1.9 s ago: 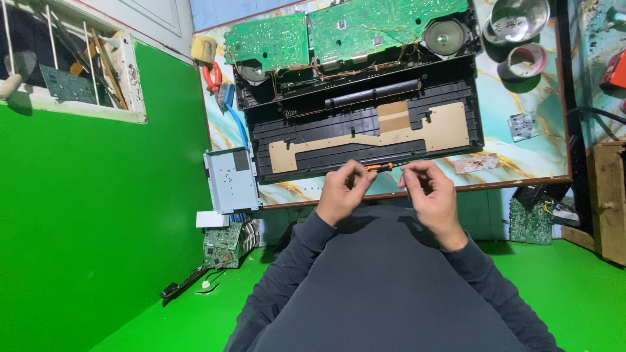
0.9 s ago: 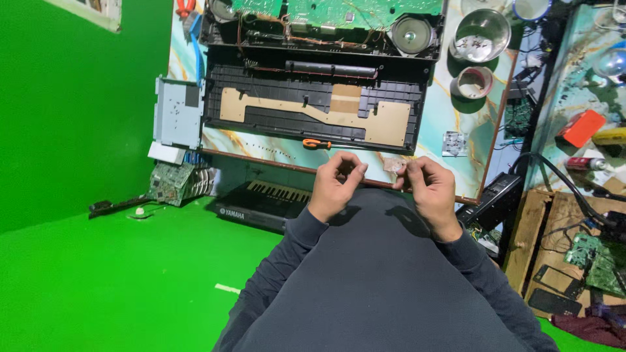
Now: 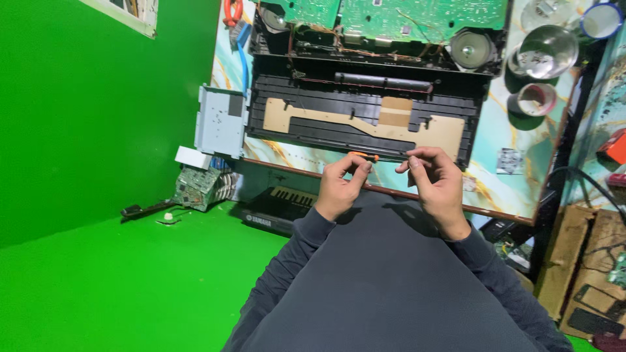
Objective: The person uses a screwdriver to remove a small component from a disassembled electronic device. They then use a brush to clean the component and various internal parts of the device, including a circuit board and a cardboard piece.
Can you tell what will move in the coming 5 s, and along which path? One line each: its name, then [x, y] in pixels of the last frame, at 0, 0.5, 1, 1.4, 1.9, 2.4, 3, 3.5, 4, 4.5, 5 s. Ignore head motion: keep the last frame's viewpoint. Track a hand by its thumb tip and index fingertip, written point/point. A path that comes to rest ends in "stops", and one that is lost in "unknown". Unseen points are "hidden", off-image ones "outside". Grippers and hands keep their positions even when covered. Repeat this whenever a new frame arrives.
left hand: [368, 164]/[369, 168] [304, 150]/[300, 152] [288, 149]/[285, 145] [294, 149]/[291, 146] [306, 154]/[307, 154] [266, 143]/[265, 146] [236, 123]/[237, 128] [256, 122]/[257, 124] [351, 173]/[347, 174] [436, 209]/[435, 206] [451, 184]/[452, 180]
right hand: [413, 163]/[410, 159] [345, 147]/[343, 151] [326, 145]/[321, 152] [332, 146]/[333, 147] [348, 151]/[348, 147] [310, 134]/[311, 139] [270, 136]/[267, 140] [292, 152]/[293, 150] [386, 202]/[382, 203] [467, 244]/[465, 239] [484, 216]/[482, 212]

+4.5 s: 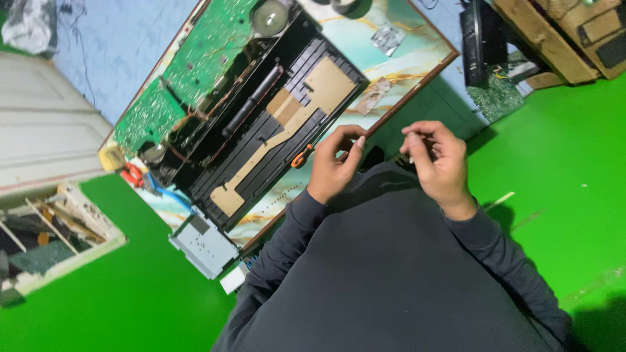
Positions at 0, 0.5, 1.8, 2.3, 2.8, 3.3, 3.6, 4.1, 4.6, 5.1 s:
blue-handled cleaning brush: [168, 194] [168, 194] [168, 194] [168, 194] [168, 194] [168, 194] [168, 194] [168, 194] [202, 178] [197, 204]
left hand: [363, 141]/[362, 137] [351, 112]/[350, 107] [437, 62]/[435, 66] [435, 72]/[439, 81] [343, 166]/[335, 164] [278, 214]/[279, 216] [255, 227]/[255, 229] [222, 206]/[214, 199] [227, 188]/[224, 180] [193, 193]/[187, 188]
right hand: [412, 136]/[407, 133] [399, 102]/[396, 99] outside [480, 2]/outside [382, 103]/[381, 98] [310, 153]/[316, 158] [270, 173]/[274, 173] [221, 186]/[221, 181] [227, 183]/[234, 178] [236, 193]/[231, 188]

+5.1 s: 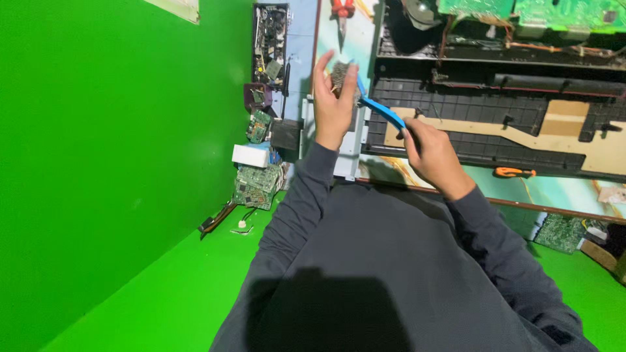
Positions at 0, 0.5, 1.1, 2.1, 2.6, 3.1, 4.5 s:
blue-handled cleaning brush: [377, 106] [476, 163] [466, 173] [425, 152] [443, 179] [459, 192] [490, 192]
long tan cardboard cutout: [521, 137] [521, 137] [501, 151] [491, 147] [502, 154] [513, 158] [522, 154]
left hand: [354, 78]/[342, 62] [408, 137]/[392, 119] [402, 149]/[374, 116] [389, 139]/[391, 134] [384, 142]/[432, 140] [423, 159]/[451, 143] [434, 159]/[467, 141]
right hand: [406, 136]/[404, 125] [484, 170]/[480, 158] [467, 180]/[472, 166] [425, 159]/[425, 154] [437, 187]/[442, 167] [459, 200]/[468, 178] [490, 208]/[496, 180]

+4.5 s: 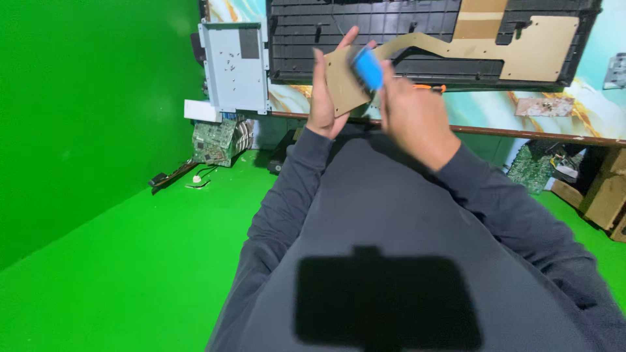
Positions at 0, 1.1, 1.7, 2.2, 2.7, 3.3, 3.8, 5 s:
blue-handled cleaning brush: [377, 82] [378, 77] [420, 53] [393, 56] [397, 67] [410, 70] [434, 40] [379, 45]
long tan cardboard cutout: [430, 43] [428, 45] [445, 52] [438, 52] [458, 53] [451, 47] [428, 42] outside
left hand: [313, 50]/[355, 28] [325, 61]/[350, 41] [296, 44]/[353, 35] [359, 48]/[375, 25] [340, 49]/[367, 16] [346, 45]/[359, 17] [342, 35]/[362, 18] outside
right hand: [378, 100]/[383, 68] [383, 89]/[390, 76] [397, 69]/[403, 58] [384, 80]/[395, 42] [398, 80]/[402, 56] [415, 79]/[419, 55] [420, 54]/[424, 29] [390, 54]/[399, 20]

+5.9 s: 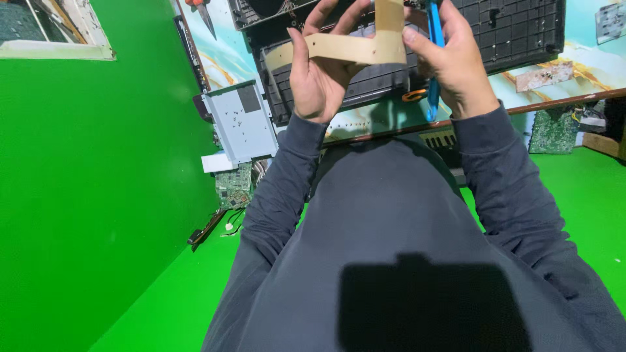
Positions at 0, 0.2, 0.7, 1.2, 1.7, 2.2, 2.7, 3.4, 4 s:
blue-handled cleaning brush: [434, 41] [435, 36] [377, 54] [367, 70] [370, 53] [394, 32] [391, 25] [373, 69] [372, 58]
long tan cardboard cutout: [347, 48] [345, 34] [316, 34] [321, 30] [311, 50] [317, 49] [315, 44] [309, 50] [314, 44]
left hand: [286, 31]/[329, 3] [283, 32]/outside [320, 12]/outside [300, 18]/outside [293, 35]/outside [290, 15]/outside [276, 26]/outside [267, 17]/outside [261, 31]/outside
right hand: [409, 35]/[411, 11] [407, 27]/[418, 14] [393, 58]/[397, 14] [382, 71]/[378, 28] [372, 67]/[372, 20] [393, 52]/[398, 7] [385, 53]/[391, 7] [375, 85]/[376, 44] [379, 61]/[387, 14]

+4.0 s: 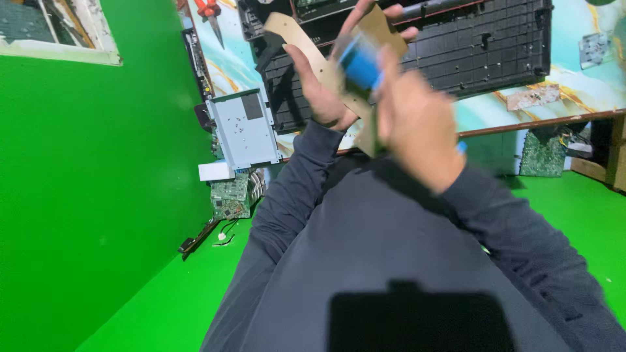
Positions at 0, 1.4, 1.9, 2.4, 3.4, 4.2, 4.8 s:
blue-handled cleaning brush: [375, 82] [396, 74] [429, 63] [504, 41] outside outside [589, 33]
long tan cardboard cutout: [322, 67] [320, 92] [347, 83] [406, 87] [467, 29] outside [448, 6]
left hand: [274, 54]/[365, 3] [290, 72]/[347, 20] [312, 59]/[378, 3] [363, 71]/outside [425, 15]/outside [490, 34]/outside [481, 62]/outside
right hand: [381, 85]/[390, 45] [389, 101]/[391, 67] [419, 92]/[422, 56] [503, 81]/[501, 34] outside/[609, 32] [614, 26]/[594, 36] [594, 44]/[569, 54]

